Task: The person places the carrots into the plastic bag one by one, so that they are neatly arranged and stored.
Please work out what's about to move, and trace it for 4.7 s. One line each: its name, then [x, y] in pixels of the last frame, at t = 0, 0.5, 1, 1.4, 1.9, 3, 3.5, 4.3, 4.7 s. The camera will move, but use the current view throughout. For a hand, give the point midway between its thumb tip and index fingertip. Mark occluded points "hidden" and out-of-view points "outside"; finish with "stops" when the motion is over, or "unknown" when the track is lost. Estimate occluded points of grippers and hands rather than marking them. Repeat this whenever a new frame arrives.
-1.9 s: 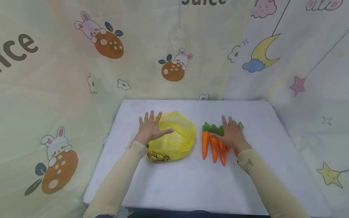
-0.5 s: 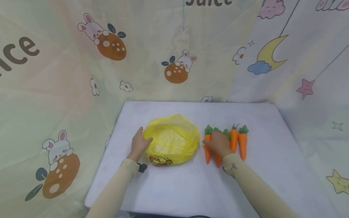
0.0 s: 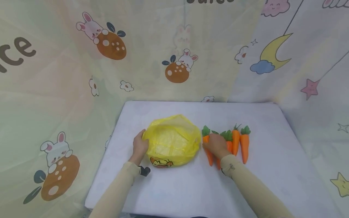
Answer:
orange toy carrot: [208, 149] [203, 141] [177, 137] [169, 136] [165, 139] [160, 139] stops
right hand: [211, 151] [203, 134] [178, 129] [172, 130] [169, 134] [164, 139] [172, 131] [213, 134] [216, 146]

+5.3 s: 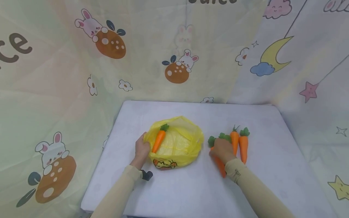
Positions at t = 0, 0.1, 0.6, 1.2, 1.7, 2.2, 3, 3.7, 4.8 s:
orange toy carrot: [218, 160] [218, 161] [216, 165] [197, 163] [171, 147] [170, 135] [170, 142] [167, 142] [165, 143]
right hand: [215, 154] [215, 154] [214, 155] [192, 154] [171, 137] [174, 126] [172, 136] [172, 136] [185, 124]

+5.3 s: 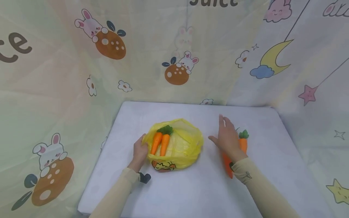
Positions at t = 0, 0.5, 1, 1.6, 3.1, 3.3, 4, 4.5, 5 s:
orange toy carrot: [226, 161] [226, 161] [229, 161] [228, 163] [179, 154] [174, 146] [173, 140] [175, 143] [174, 144]
right hand: [217, 127] [229, 148] [229, 154] [227, 159] [176, 145] [172, 136] [177, 133] [176, 140] [176, 142]

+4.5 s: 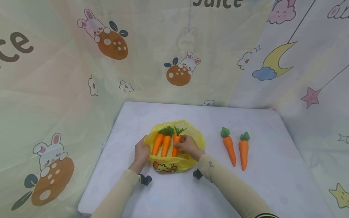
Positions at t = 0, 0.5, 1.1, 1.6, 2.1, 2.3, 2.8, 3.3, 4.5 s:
right hand: [177, 141] [177, 143] [178, 143] [176, 143] [184, 135] [192, 128] [223, 126] [232, 139] [226, 150]

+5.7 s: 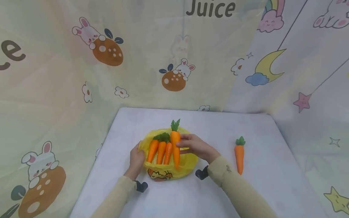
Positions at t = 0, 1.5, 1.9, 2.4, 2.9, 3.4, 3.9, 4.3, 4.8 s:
right hand: [176, 142] [179, 150] [180, 150] [179, 149] [178, 149] [180, 149] [190, 137] [210, 128] [237, 136]

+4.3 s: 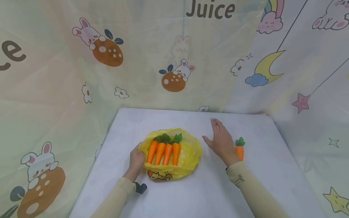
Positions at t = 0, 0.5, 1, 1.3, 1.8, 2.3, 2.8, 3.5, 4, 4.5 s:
orange toy carrot: [239, 154] [239, 154] [239, 154] [239, 159] [223, 158] [204, 153] [184, 149] [182, 147] [181, 151] [182, 152]
right hand: [209, 129] [236, 137] [241, 151] [240, 155] [225, 151] [201, 145] [184, 139] [186, 139] [183, 147] [184, 148]

